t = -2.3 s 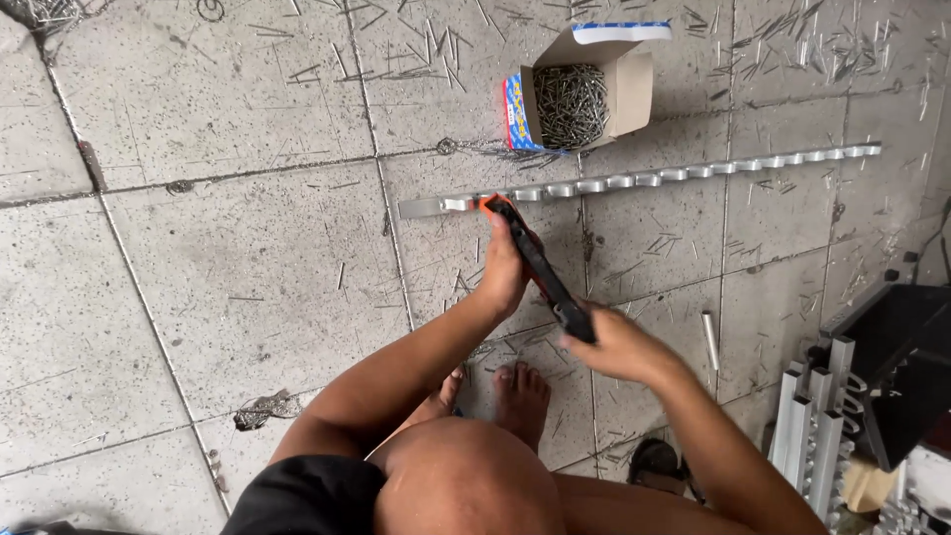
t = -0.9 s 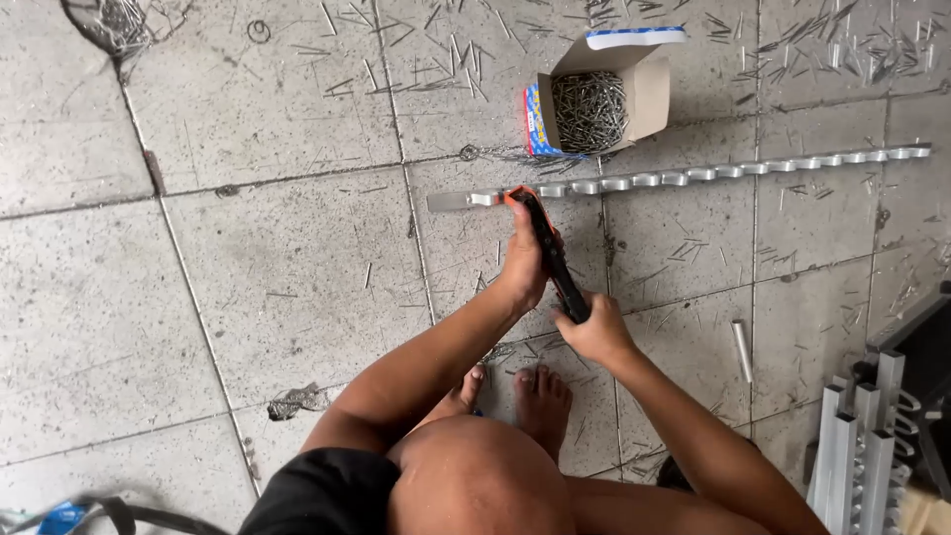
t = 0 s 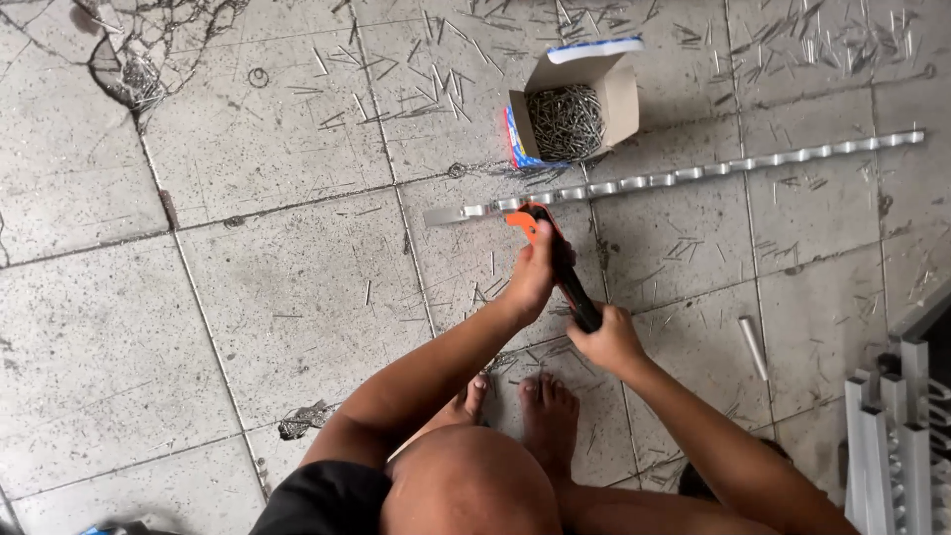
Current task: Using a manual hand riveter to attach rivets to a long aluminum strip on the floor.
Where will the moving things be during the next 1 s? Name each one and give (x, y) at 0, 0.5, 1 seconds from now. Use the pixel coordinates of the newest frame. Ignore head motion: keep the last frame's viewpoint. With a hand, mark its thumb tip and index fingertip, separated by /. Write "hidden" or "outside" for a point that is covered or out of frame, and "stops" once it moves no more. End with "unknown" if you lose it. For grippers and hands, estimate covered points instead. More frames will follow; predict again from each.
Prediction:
orange and black hand riveter: (557, 263) (567, 317) (556, 308)
left hand: (543, 219)/(567, 251) (490, 234)/(480, 186) (523, 266)/(531, 224)
right hand: (572, 320)/(590, 333) (608, 363)/(624, 350) (611, 346)/(636, 320)

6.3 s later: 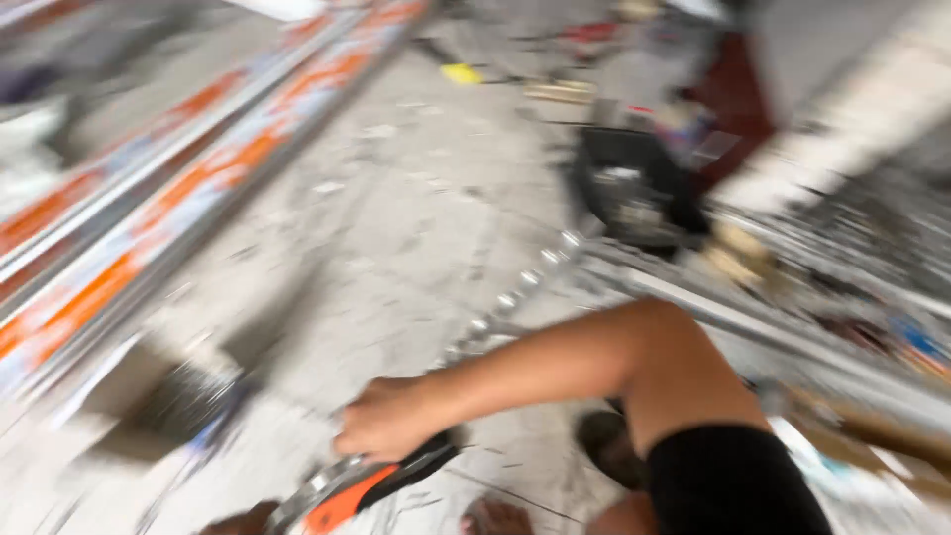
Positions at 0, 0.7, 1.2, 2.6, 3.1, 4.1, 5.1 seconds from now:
orange and black hand riveter: (379, 484) (379, 484) (379, 484) (379, 484) (379, 484) (379, 484) outside
long aluminum strip with wavy loops: (446, 364) outside outside outside outside outside outside
left hand: outside/(295, 523) outside outside outside outside outside outside
right hand: (369, 456)/(363, 445) (338, 441)/(328, 436) (274, 462)/(239, 470) (306, 506)/(299, 485) (316, 490)/(295, 480) outside outside

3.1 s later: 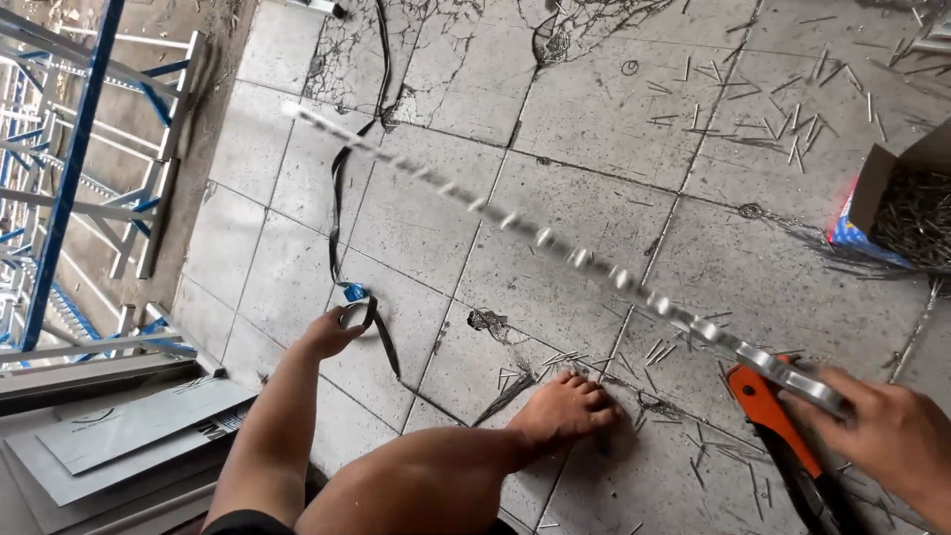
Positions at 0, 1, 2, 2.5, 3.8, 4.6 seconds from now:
orange and black hand riveter: (788, 446) (788, 446) (794, 455) (561, 352) (623, 357) (612, 358)
long aluminum strip with wavy loops: (542, 238) (477, 232) (495, 223) stops
left hand: (362, 332)/(350, 314) (377, 354)/(369, 344) (672, 443)/(724, 381) (599, 375)/(606, 362) (691, 382)/(688, 349) (672, 381)/(686, 350)
right hand: (805, 407)/(813, 381) (691, 308)/(679, 275) (779, 458)/(791, 406) (937, 275)/(937, 269) (792, 367)/(803, 344) (774, 373)/(781, 355)

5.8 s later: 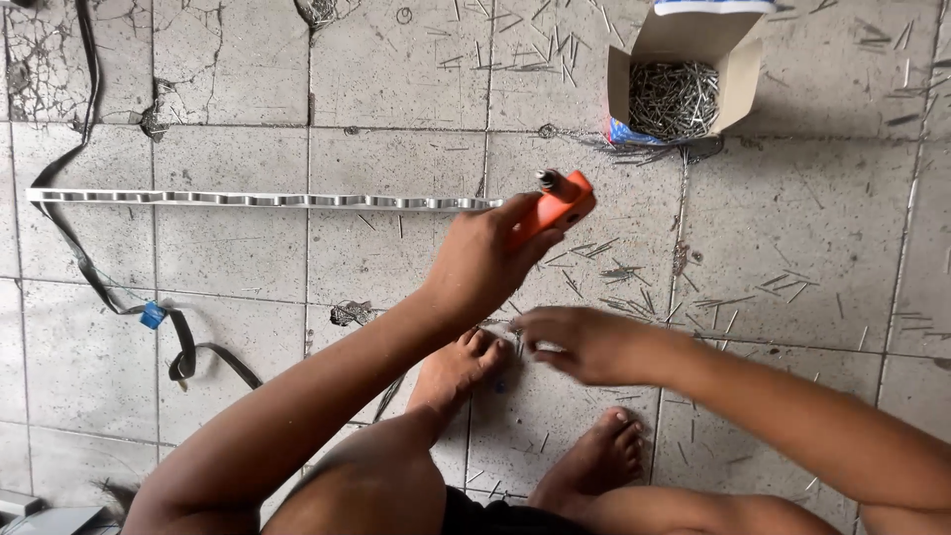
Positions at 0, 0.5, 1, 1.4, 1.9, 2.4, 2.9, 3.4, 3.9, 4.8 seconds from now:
orange and black hand riveter: (513, 238) (473, 259) (480, 273) (488, 275) (520, 259) (692, 247) (715, 263) (718, 271) (670, 249) (666, 275)
long aluminum strip with wavy loops: (290, 199) (290, 199) (290, 199) (290, 199) (290, 199) (290, 199) (290, 199) (290, 199) (290, 199) (356, 203)
small silver blind rivet: (542, 175) (577, 203) (581, 235) (592, 241) (632, 227) (740, 198) (775, 257) (763, 170) hidden hidden
left hand: (558, 236)/(547, 204) (530, 252)/(520, 231) (526, 273)/(523, 248) (538, 276)/(531, 254) (572, 274)/(564, 239) (698, 281)/(684, 236) (711, 291)/(692, 260) (740, 288)/(705, 244) (576, 234)/(562, 202) (549, 228)/(588, 200)
right hand: (543, 340)/(543, 339) (548, 319)/(540, 316) (604, 221)/(601, 221) (614, 224)/(611, 224) (619, 262)/(636, 204) (579, 305)/(575, 294) (590, 321)/(593, 287) (599, 323)/(603, 293) (620, 327)/(630, 324) (680, 310)/(654, 339)

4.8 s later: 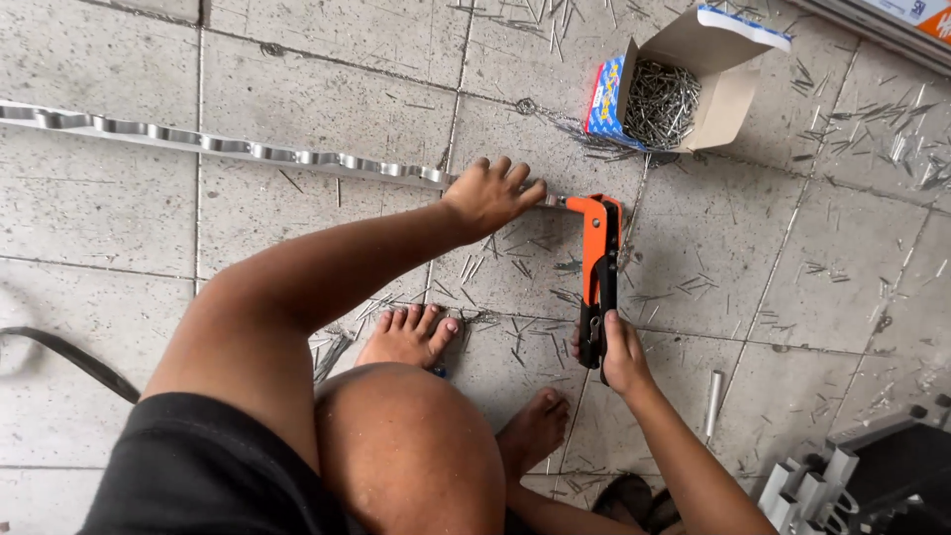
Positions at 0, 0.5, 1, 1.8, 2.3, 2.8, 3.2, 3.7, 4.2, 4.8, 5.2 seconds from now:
orange and black hand riveter: (599, 275) (604, 276) (610, 274) (610, 282) (611, 265) (613, 277) (601, 275) (606, 278) (606, 270) (614, 276) (624, 283)
long aluminum strip with wavy loops: (245, 150) (241, 159) (239, 165) (262, 159) (263, 166) (356, 194) stops
left hand: (484, 208)/(532, 186) (502, 210)/(534, 191) (496, 210)/(535, 192) (535, 204)/(532, 196) (536, 204)/(534, 198) (575, 273)/(578, 238) (626, 202)/(613, 239) (619, 232)/(614, 265) (622, 209)/(617, 262) (634, 219)/(615, 273) (627, 227)/(613, 266)
right hand: (611, 311)/(580, 333) (620, 313)/(589, 337) (627, 310)/(594, 330) (604, 307)/(598, 327) (597, 262)/(613, 259) (594, 256)/(615, 251) (576, 289)/(616, 263) (608, 354)/(615, 348) (586, 324)/(599, 338) (598, 326)/(612, 337) (644, 378)/(630, 338)

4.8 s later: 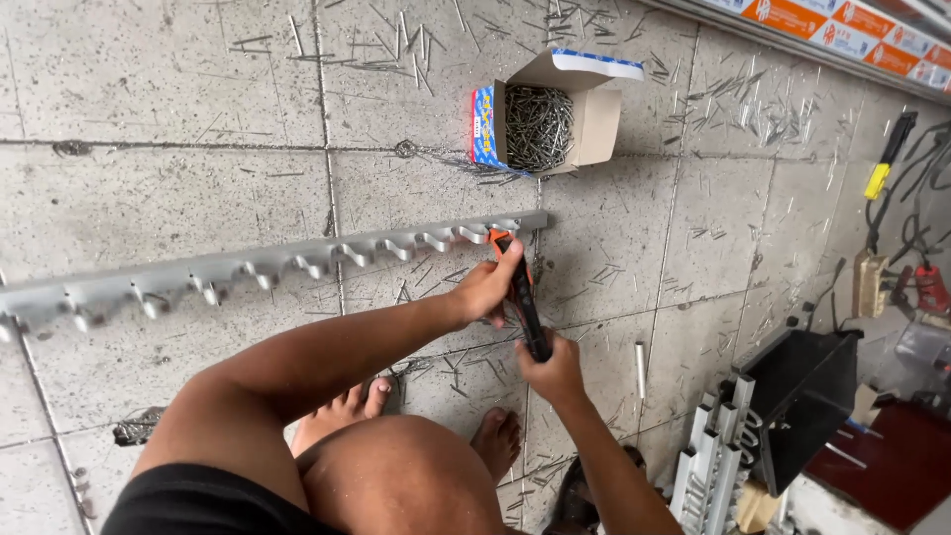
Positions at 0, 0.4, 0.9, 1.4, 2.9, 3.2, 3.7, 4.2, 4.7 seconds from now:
orange and black hand riveter: (520, 293) (531, 303) (525, 292) (522, 289) (534, 274) (537, 289) (528, 274) (513, 294) (339, 353)
left hand: (526, 244)/(521, 289) (522, 250)/(517, 283) (533, 243)/(524, 278) (533, 235)/(528, 274) (551, 224)/(538, 261) (542, 236)/(530, 255) (539, 215)/(524, 246) (536, 328)/(531, 277) (384, 356)/(407, 322)
right hand: (517, 342)/(532, 349) (568, 397)/(547, 356) (523, 363)/(536, 359) (511, 339)/(532, 341) (517, 317)/(540, 331) (571, 375)/(567, 354) (514, 322)/(530, 338) (531, 380)/(522, 360) (525, 98)/(518, 82)

